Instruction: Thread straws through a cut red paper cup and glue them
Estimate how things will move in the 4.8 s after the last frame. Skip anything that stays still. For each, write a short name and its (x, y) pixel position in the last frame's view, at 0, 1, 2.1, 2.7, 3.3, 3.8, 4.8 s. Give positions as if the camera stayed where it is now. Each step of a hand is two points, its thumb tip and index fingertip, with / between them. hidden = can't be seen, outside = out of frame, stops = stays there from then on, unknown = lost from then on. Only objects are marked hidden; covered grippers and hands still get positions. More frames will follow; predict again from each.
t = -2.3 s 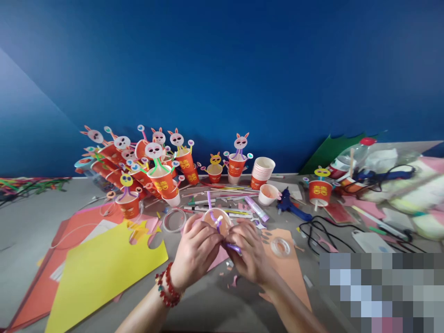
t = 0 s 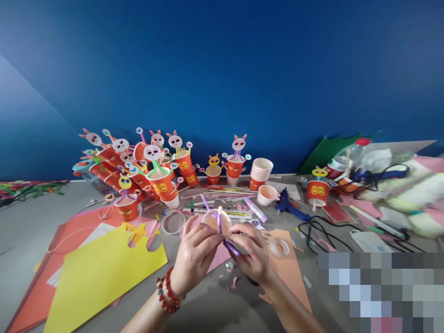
left hand: (217, 240)/(226, 241) (215, 237)/(221, 234) (216, 234)/(218, 241) (215, 233)/(218, 239) (216, 234)/(216, 241) (216, 234)/(217, 240) (217, 243)/(220, 241)
right hand: (232, 243)/(226, 238) (230, 245)/(224, 246) (227, 250)/(222, 249) (226, 250)/(221, 251) (226, 250)/(221, 252) (227, 251)/(221, 253) (227, 248)/(223, 247)

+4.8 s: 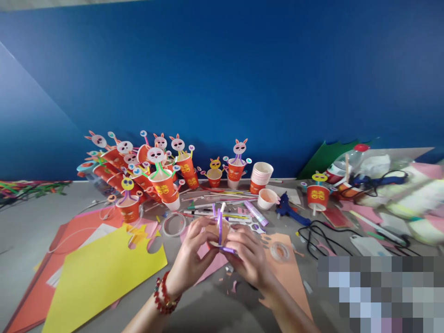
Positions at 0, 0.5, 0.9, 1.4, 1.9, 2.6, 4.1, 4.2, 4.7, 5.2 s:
red paper cup with purple and white straws: (221, 237) (221, 236) (221, 247) (221, 238) (220, 239) (220, 239) (223, 254) (223, 254) (221, 246) (214, 249)
left hand: (217, 245)/(221, 243) (222, 245)/(221, 245) (220, 245)/(220, 243) (220, 247)/(221, 243) (224, 248)/(220, 247) (224, 248)/(218, 251) (209, 253)/(202, 248) (208, 252)/(202, 248) (208, 244)/(209, 219) (206, 246)/(204, 215)
right hand: (227, 250)/(223, 249) (227, 246)/(226, 249) (228, 247)/(225, 245) (231, 252)/(222, 251) (230, 253)/(222, 253) (231, 254)/(221, 252) (234, 256)/(218, 238) (232, 256)/(218, 237) (225, 255)/(221, 231) (229, 244)/(230, 230)

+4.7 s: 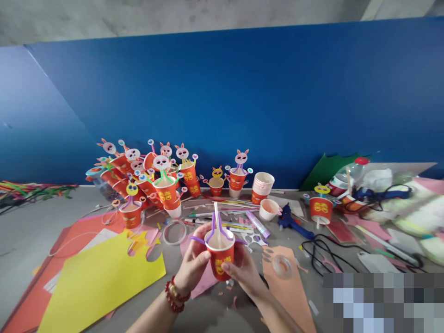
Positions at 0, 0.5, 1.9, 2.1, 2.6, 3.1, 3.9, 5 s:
left hand: (208, 252)/(210, 227) (206, 254)/(205, 222) (215, 261)/(216, 227) (216, 261)/(215, 226) (212, 253)/(210, 223) (207, 249)/(209, 226) (209, 244)/(210, 224) (207, 252)/(216, 249)
right hand: (225, 265)/(222, 240) (229, 254)/(230, 238) (239, 243)/(234, 243) (239, 244)/(234, 242) (241, 245)/(234, 237) unknown

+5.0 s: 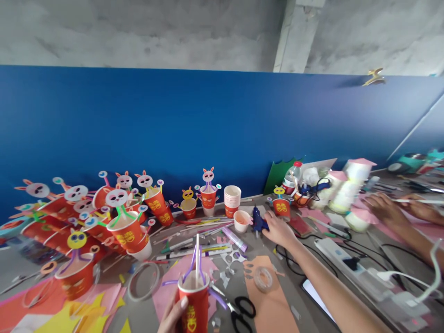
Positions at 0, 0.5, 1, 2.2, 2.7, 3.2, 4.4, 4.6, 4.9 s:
red paper cup with purple and white straws: (194, 302) (192, 303) (188, 306) (190, 309) stops
blue hot glue gun: (261, 223) (275, 215) (244, 288) (238, 288) (239, 289) (238, 287) (253, 265) (276, 220) (263, 228)
left hand: (185, 295)/(196, 285) (182, 292)/(195, 279) (180, 301)/(196, 278) (182, 306)/(193, 276) (180, 308)/(191, 274) (181, 310)/(193, 279) (177, 307)/(190, 280) stops
right hand: (267, 227)/(264, 221) (271, 224)/(268, 226) (245, 295)/(250, 297) (242, 298)/(251, 305) (244, 301)/(256, 305) (241, 299)/(251, 306) (256, 275)/(256, 272) (274, 231)/(273, 225) (271, 233)/(267, 226)

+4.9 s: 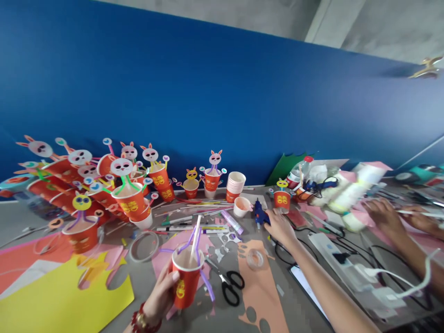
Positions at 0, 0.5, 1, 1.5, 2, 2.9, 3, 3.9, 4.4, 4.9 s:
red paper cup with purple and white straws: (187, 277) (186, 279) (186, 281) (186, 279) (189, 279) (190, 280) (190, 279) (193, 259) stops
left hand: (175, 270)/(187, 252) (176, 271)/(194, 255) (177, 277)/(193, 257) (177, 274)/(194, 253) (181, 276)/(197, 254) (182, 280)/(196, 255) (182, 279)/(197, 254) (196, 278)/(186, 257) (197, 278)/(189, 252) (198, 278)/(188, 252)
right hand: (268, 221)/(265, 215) (223, 274)/(218, 249) (202, 275)/(200, 269) (202, 278)/(203, 271) (205, 279)/(206, 271) (206, 281)/(209, 278) (206, 281)/(209, 278) (204, 270)/(205, 272) (204, 272)/(204, 273) (205, 273)/(203, 275)

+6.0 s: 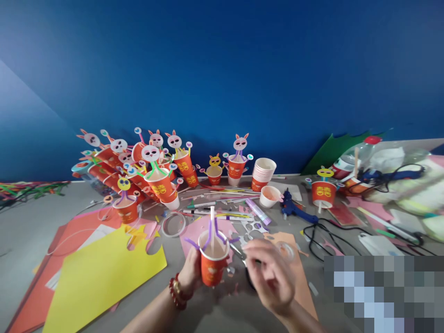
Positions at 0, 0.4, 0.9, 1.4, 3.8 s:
red paper cup with purple and white straws: (213, 259) (207, 268) (205, 270) (205, 267) (208, 272)
blue hot glue gun: (295, 208) (295, 208) (295, 208) (295, 208) (266, 256)
left hand: (195, 243)/(219, 239) (195, 241)/(220, 257) (198, 244)/(219, 256) (196, 242)/(217, 249) (194, 244)/(223, 255)
right hand: (251, 257)/(245, 253) (236, 248)/(230, 244) (233, 266)/(230, 262) (231, 260)/(227, 248) (274, 263)/(284, 265)

